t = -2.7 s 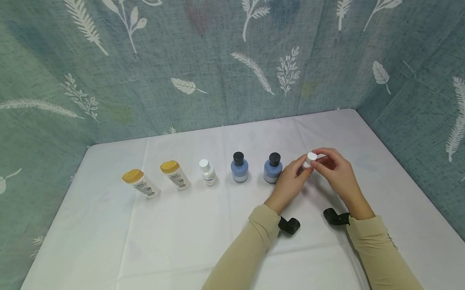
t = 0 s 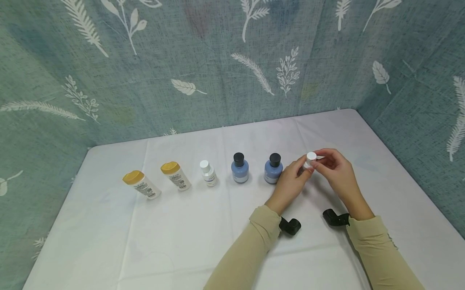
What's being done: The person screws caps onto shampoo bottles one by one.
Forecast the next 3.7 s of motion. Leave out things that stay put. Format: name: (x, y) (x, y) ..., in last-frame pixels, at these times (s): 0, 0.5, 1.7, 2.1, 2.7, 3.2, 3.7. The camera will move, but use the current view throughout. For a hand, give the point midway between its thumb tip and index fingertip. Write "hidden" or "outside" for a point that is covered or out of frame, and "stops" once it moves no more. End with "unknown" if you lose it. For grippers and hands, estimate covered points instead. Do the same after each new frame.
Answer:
left hand: (302, 160) (303, 160) (303, 160) (303, 160) (300, 164) (295, 171) (283, 206)
right hand: (304, 157) (304, 156) (304, 157) (304, 157) (307, 155) (319, 144) (305, 147)

